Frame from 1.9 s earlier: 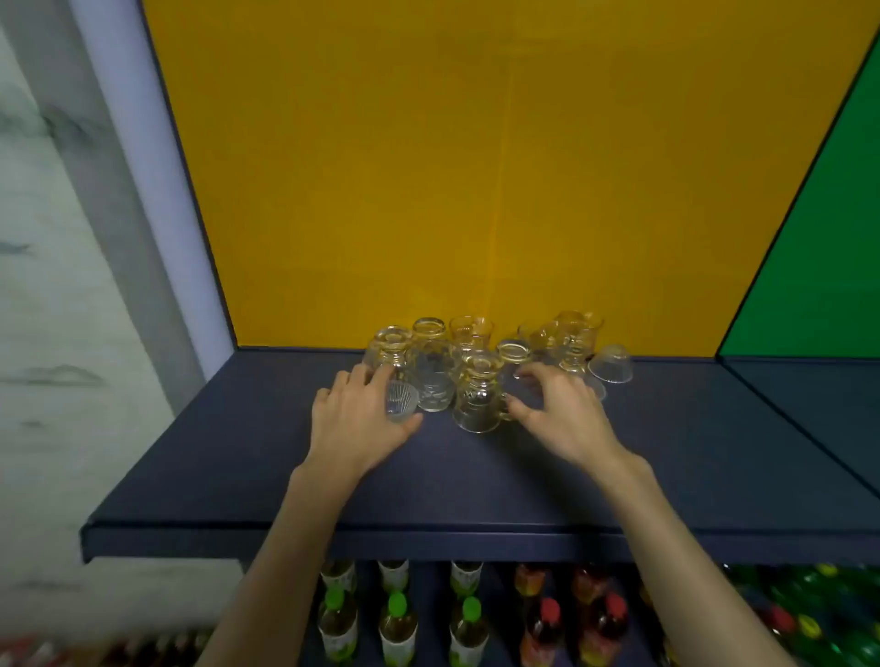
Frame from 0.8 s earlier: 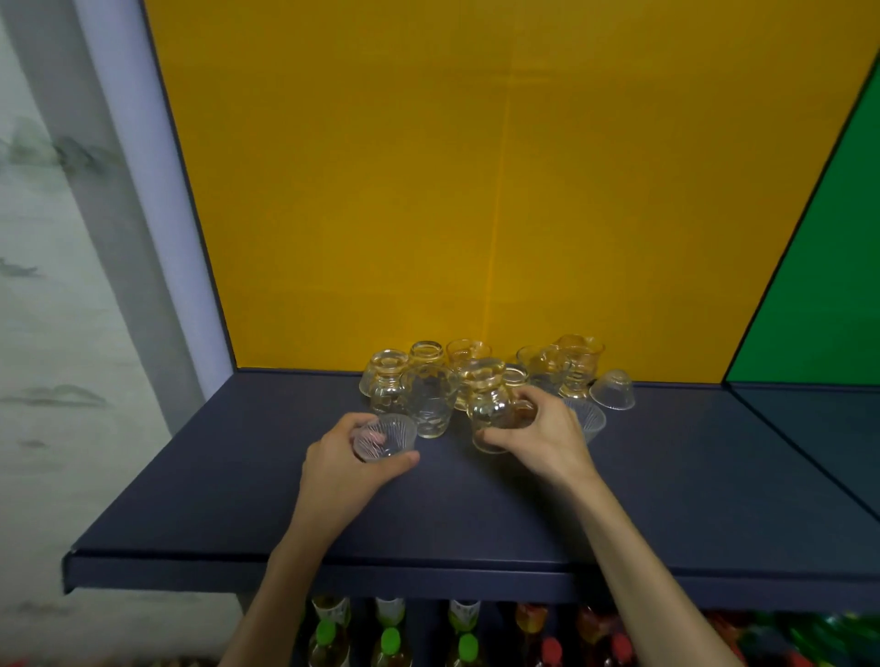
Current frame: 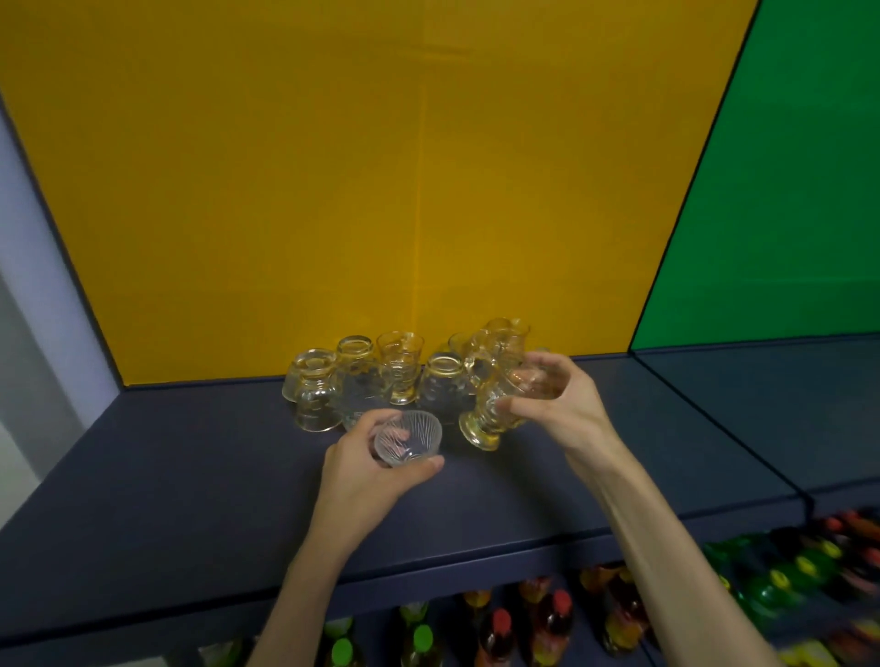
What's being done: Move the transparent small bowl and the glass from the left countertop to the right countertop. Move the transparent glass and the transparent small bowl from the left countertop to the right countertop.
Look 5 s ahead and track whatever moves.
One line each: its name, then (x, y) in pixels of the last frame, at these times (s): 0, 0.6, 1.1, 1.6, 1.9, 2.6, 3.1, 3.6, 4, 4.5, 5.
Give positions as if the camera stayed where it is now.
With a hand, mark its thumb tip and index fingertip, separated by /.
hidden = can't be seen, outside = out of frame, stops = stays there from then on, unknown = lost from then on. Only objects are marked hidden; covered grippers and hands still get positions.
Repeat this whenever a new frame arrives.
small ribbed transparent bowl: (407, 439) (666, 440) outside outside outside outside stops
yellow footed glass with handle: (503, 402) (771, 435) outside outside outside outside outside outside stops
left hand: (441, 467)/(408, 421) (707, 478)/(669, 427) outside outside outside outside outside outside outside outside (769, 510)/(702, 468)
right hand: (495, 410)/(519, 361) (775, 423)/(787, 398) outside outside outside outside outside outside outside outside/(879, 427) (719, 455)/(684, 422)

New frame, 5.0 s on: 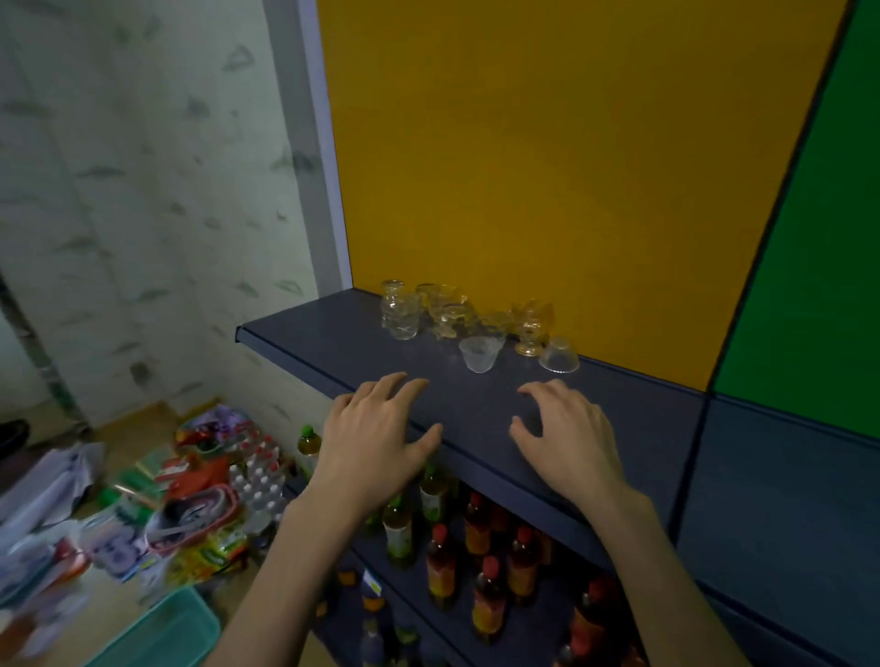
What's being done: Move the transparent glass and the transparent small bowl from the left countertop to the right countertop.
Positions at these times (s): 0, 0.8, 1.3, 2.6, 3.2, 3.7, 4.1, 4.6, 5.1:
transparent glass tumbler: (452, 325) (452, 325) (455, 334) (492, 352) (832, 586) outside outside outside outside
small ribbed transparent bowl: (480, 353) (480, 353) (476, 350) (543, 399) outside outside outside outside outside
left hand: (444, 418)/(427, 370) (446, 326)/(447, 298) (457, 342)/(463, 304) (490, 377)/(511, 329) outside/(859, 527) outside outside outside outside
right hand: (512, 413)/(519, 384) (458, 348)/(490, 327) (452, 352)/(491, 328) (509, 401)/(561, 392) outside outside outside outside outside

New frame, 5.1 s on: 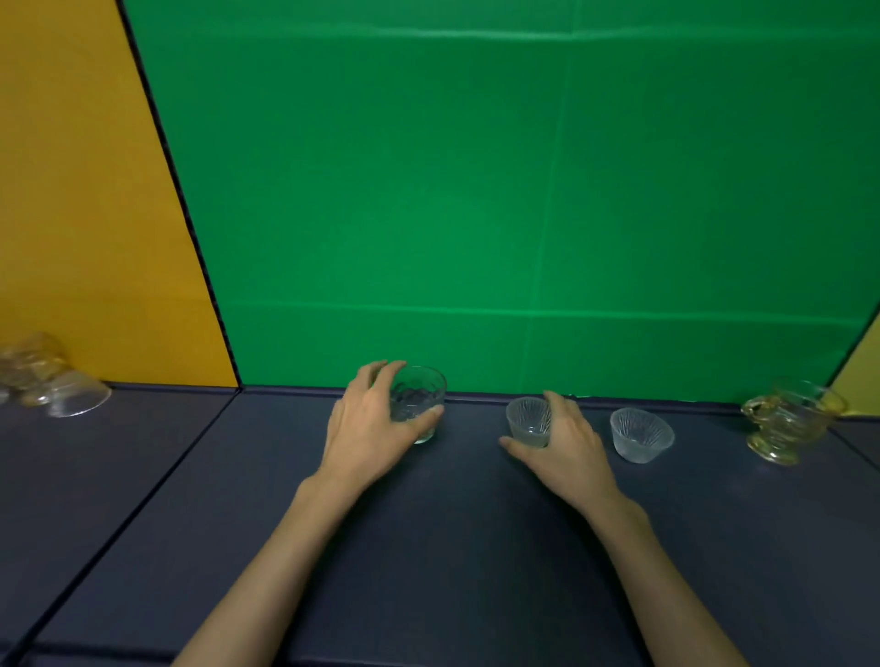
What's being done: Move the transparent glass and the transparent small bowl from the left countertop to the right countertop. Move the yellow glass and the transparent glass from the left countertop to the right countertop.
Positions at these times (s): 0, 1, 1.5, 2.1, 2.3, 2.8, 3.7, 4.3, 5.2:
left hand: (440, 410)/(401, 361) (1, 601)/outside outside outside outside outside outside outside outside
right hand: (499, 438)/(545, 395) (110, 548)/(133, 495) outside outside outside outside outside outside outside

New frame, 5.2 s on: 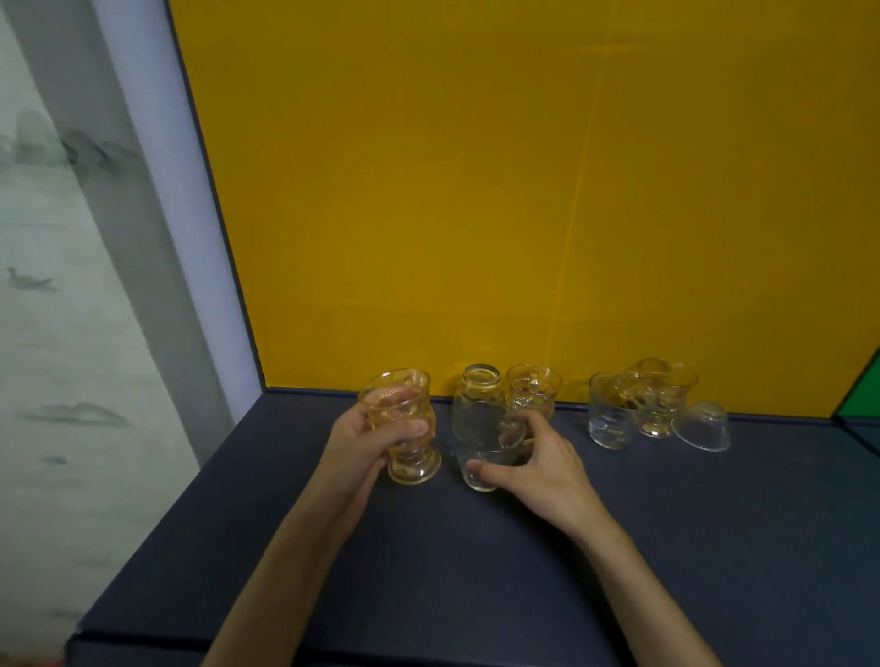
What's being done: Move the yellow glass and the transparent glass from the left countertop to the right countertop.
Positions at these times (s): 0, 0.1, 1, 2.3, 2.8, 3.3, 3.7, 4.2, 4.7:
yellow footed glass with handle: (403, 424) (414, 426) outside outside outside outside outside outside outside
transparent glass tumbler: (488, 448) (500, 456) outside outside outside outside stops
left hand: (423, 430)/(418, 394) (439, 435)/(430, 397) outside outside outside outside outside outside outside
right hand: (468, 466)/(501, 420) (476, 472)/(507, 424) outside outside outside outside outside outside outside

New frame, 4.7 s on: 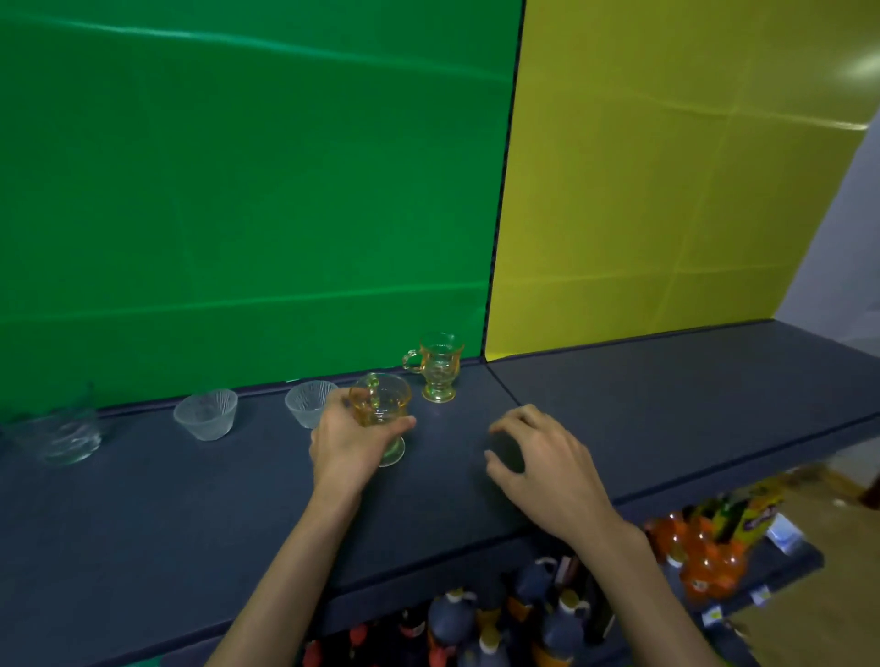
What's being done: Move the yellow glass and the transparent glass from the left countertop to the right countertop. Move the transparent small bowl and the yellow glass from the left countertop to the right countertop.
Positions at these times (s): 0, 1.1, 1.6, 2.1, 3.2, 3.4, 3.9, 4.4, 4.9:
yellow footed glass with handle: (381, 415) (381, 378) stops
left hand: (414, 416)/(368, 396) (349, 452)/(318, 413) outside unknown
right hand: (486, 449)/(491, 430) (361, 445)/(350, 417) outside unknown

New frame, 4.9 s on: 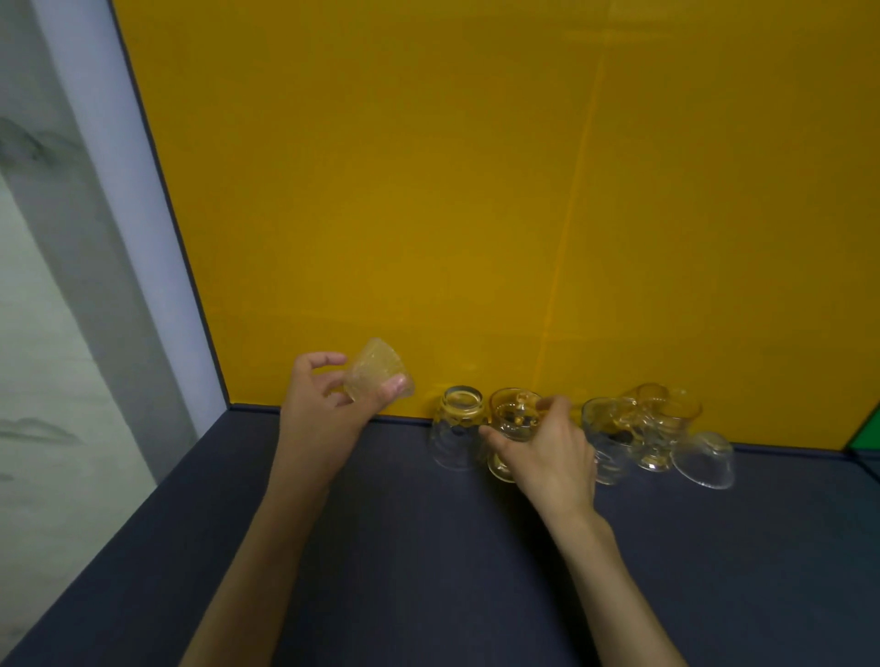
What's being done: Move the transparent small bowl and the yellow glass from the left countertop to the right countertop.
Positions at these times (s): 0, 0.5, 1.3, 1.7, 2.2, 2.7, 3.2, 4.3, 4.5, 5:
small ribbed transparent bowl: (378, 374) (396, 437) outside outside outside outside outside outside outside hidden
yellow footed glass with handle: (514, 432) (533, 459) outside outside hidden outside outside outside outside hidden
left hand: (400, 381)/(350, 356) (441, 476)/(400, 415) outside outside outside outside outside outside outside outside
right hand: (481, 423)/(541, 409) (488, 461)/(546, 444) outside outside unknown

